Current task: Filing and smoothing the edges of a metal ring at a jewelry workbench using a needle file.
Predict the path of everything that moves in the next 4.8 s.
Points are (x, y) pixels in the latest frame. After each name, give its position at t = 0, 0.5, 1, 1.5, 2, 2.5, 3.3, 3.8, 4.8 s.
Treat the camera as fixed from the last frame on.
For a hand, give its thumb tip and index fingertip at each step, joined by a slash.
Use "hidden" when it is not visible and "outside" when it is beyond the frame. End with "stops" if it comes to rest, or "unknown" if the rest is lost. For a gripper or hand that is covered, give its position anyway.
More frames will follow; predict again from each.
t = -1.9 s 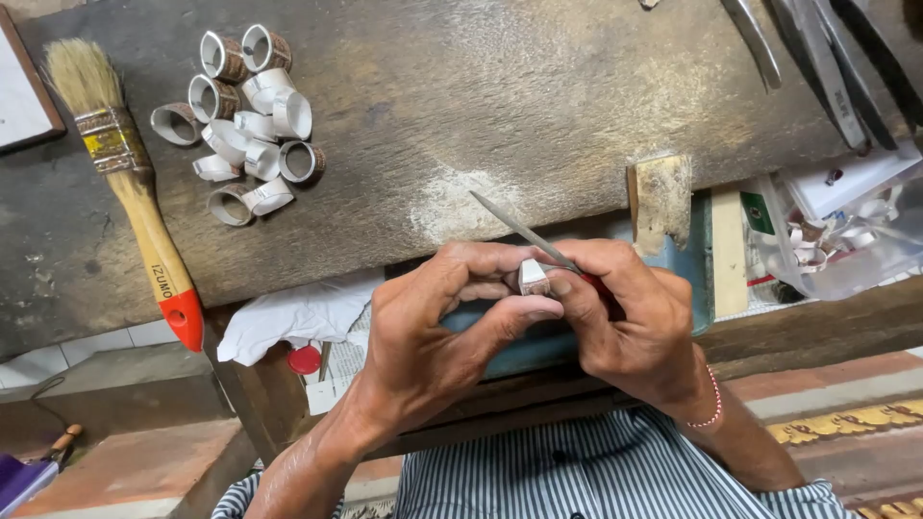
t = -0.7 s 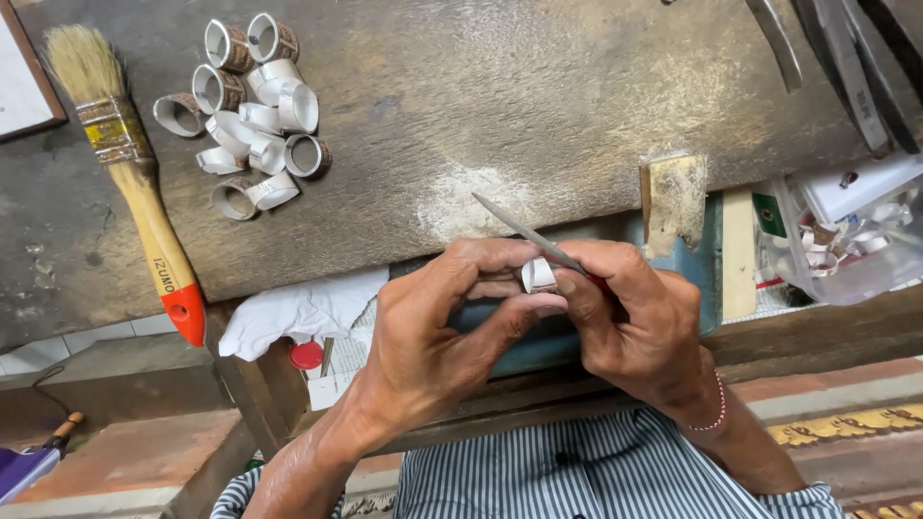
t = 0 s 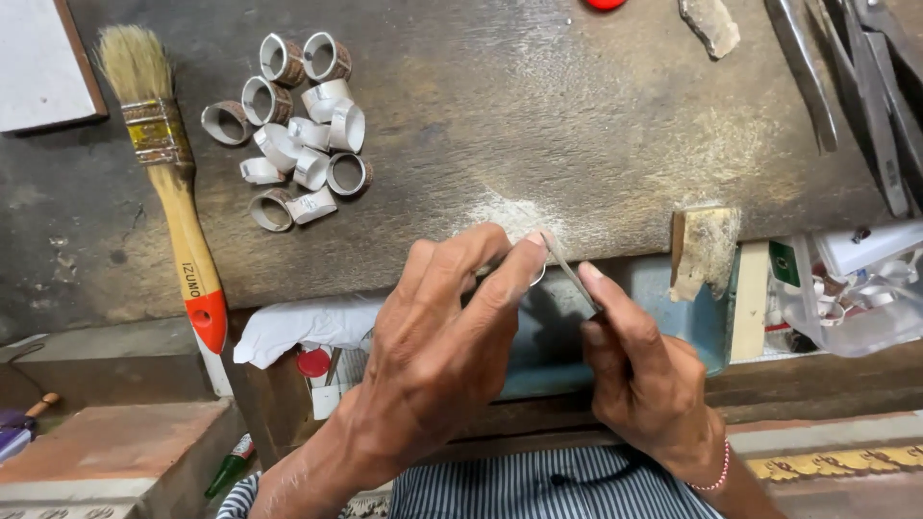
silver metal ring: (537, 274) (546, 293) (541, 296) (546, 300) (542, 299) (543, 295) (542, 286) (515, 287) (519, 231)
needle file: (568, 270) (570, 252) (554, 245) (566, 262) (582, 287) (570, 276) (571, 282) (557, 270) (560, 253)
left hand: (500, 279)/(536, 247) (546, 327)/(555, 265) (532, 334)/(547, 270) (549, 331)/(545, 277) (522, 327)/(554, 265) (528, 322)/(533, 279) (530, 319)/(530, 272) (491, 307)/(496, 269) (536, 259)/(494, 193)
right hand: (593, 331)/(597, 283) (612, 321)/(606, 272) (606, 320)/(600, 274) (603, 319)/(598, 274) (599, 320)/(593, 275) (595, 323)/(586, 277) (590, 323)/(581, 280) (592, 323)/(583, 279) (619, 320)/(607, 279)

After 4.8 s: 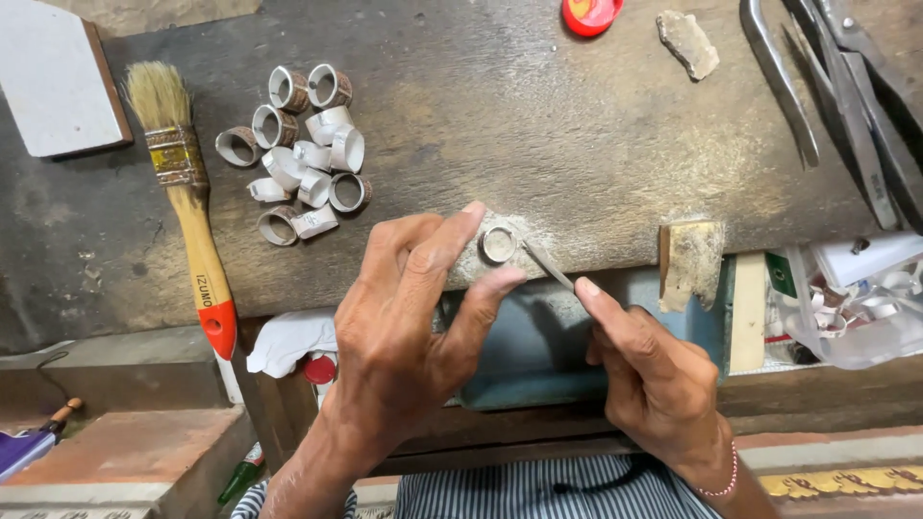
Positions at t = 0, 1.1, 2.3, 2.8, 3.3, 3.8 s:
silver metal ring: (498, 244) (525, 265) stops
needle file: (547, 264) (533, 266) (531, 246) (548, 249) (544, 268) (538, 264)
left hand: (515, 270)/(473, 208) (536, 279)/(507, 250) (535, 271)/(513, 253) (542, 280)/(512, 248) (541, 279)/(516, 253) (542, 273)/(512, 259)
right hand: (605, 329)/(591, 289) (609, 320)/(569, 284) (607, 312)/(568, 269) (607, 319)/(591, 271) (602, 336)/(580, 291) (601, 337)/(570, 290)

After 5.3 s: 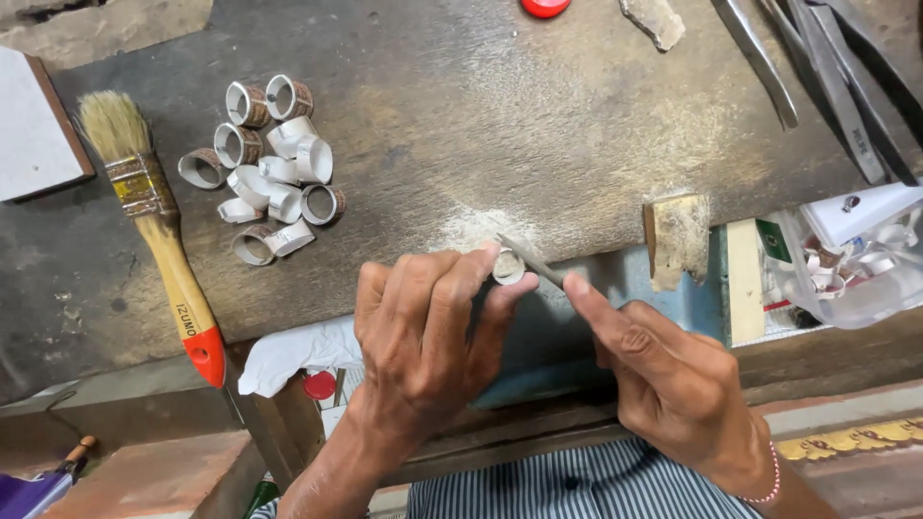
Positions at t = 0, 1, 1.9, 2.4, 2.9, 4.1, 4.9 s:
silver metal ring: (508, 267) (502, 271) (502, 267) (501, 275) (496, 269) stops
needle file: (535, 264) (518, 260) (521, 249) (502, 246) (516, 258) (512, 266) (517, 251)
left hand: (534, 279)/(491, 255) (520, 279)/(486, 265) (522, 277)/(488, 259) (516, 287)/(488, 266) (515, 280)/(481, 259) (506, 291)/(477, 265) (510, 290)/(481, 260)
right hand: (615, 327)/(583, 286) (606, 323)/(560, 283) (595, 322)/(568, 272) (588, 305)/(545, 271) (590, 316)/(560, 277) (586, 336)/(555, 289) (584, 316)/(558, 273)

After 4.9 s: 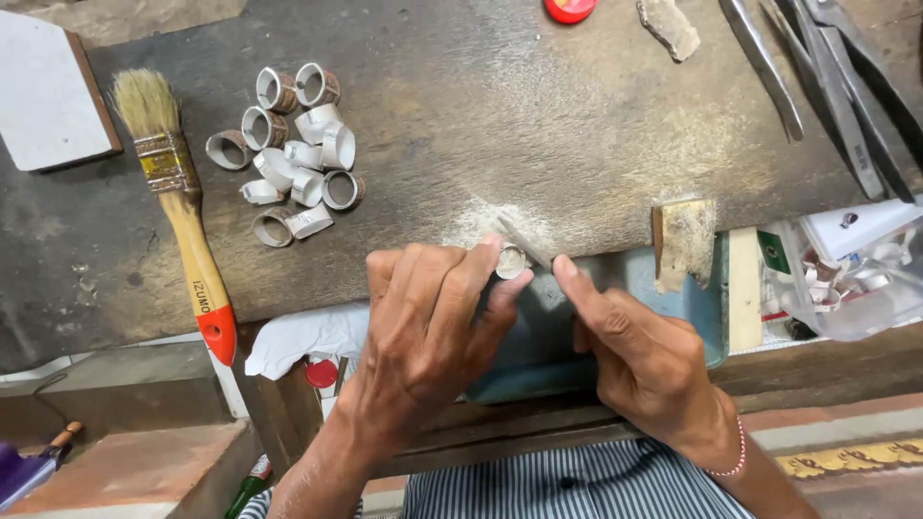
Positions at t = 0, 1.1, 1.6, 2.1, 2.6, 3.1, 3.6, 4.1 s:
needle file: (529, 247) (504, 234) (526, 255) (522, 257) (551, 251) (532, 266) (529, 261) (534, 267)
right hand: (591, 312)/(569, 269) (589, 298)/(542, 259) (590, 320)/(562, 278) (593, 324)/(555, 284) (610, 317)/(592, 270) (600, 315)/(564, 283) (613, 306)/(564, 276) (610, 312)/(568, 284)

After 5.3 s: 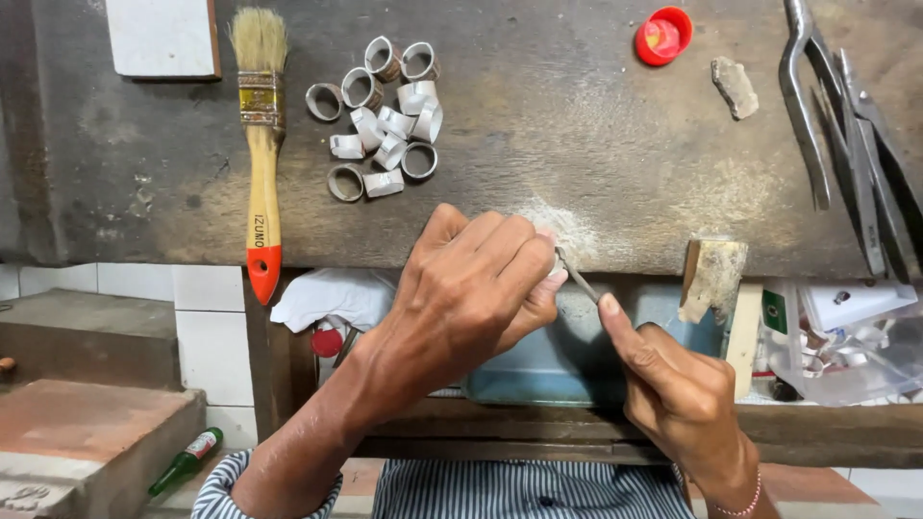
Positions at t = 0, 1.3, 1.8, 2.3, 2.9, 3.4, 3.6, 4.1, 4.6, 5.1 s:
left hand: (548, 257)/(539, 261) (546, 261)/(526, 276) (543, 260)/(523, 272) (543, 264)/(521, 271) (535, 263)/(518, 269) (535, 271)/(512, 273) (536, 266)/(514, 272) (538, 261)/(517, 270) (543, 252)/(522, 270) (552, 246)/(524, 269)
right hand: (647, 339)/(608, 307) (638, 328)/(603, 302) (637, 323)/(602, 297) (643, 320)/(601, 293) (653, 315)/(606, 295) (650, 320)/(604, 294) (650, 321)/(605, 293) (639, 323)/(599, 295) (628, 325)/(596, 294) (634, 319)/(602, 287)

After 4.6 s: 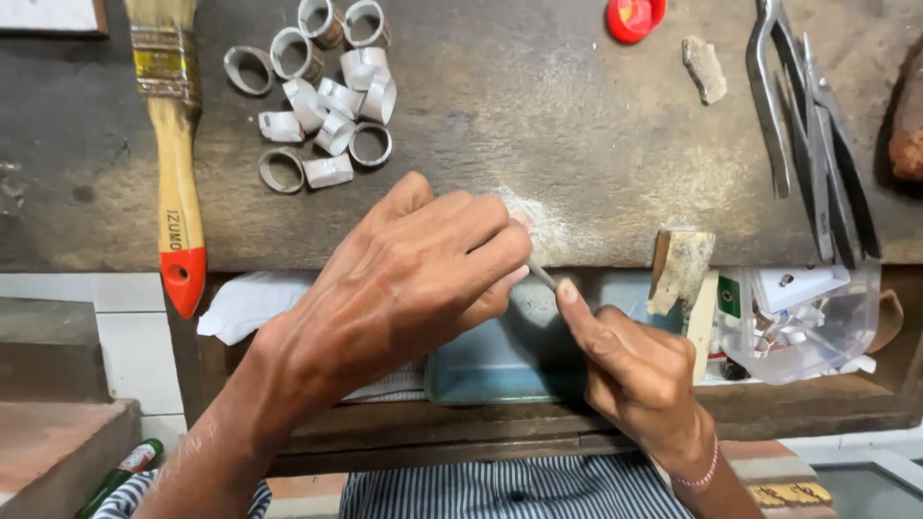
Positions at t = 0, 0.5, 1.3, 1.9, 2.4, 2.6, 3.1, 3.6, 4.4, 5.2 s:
needle file: (545, 277) (546, 272) (546, 278) (563, 260) (561, 262) (569, 261) (556, 274) (559, 275) (561, 281) (554, 253)
left hand: (511, 248)/(490, 271) (522, 244)/(492, 269) (518, 253)/(494, 267) (552, 259)/(528, 226) (569, 267)/(536, 219) (562, 260)/(552, 219) (566, 254)/(545, 228) (569, 249)/(545, 227) (569, 252)/(545, 229) (564, 258)/(540, 237)
right hand: (597, 320)/(565, 290) (602, 314)/(571, 283) (618, 322)/(573, 289) (605, 316)/(599, 284) (621, 313)/(601, 284) (623, 317)/(609, 282) (622, 330)/(592, 295) (622, 330)/(596, 295) (637, 332)/(599, 299) (634, 309)/(592, 272)

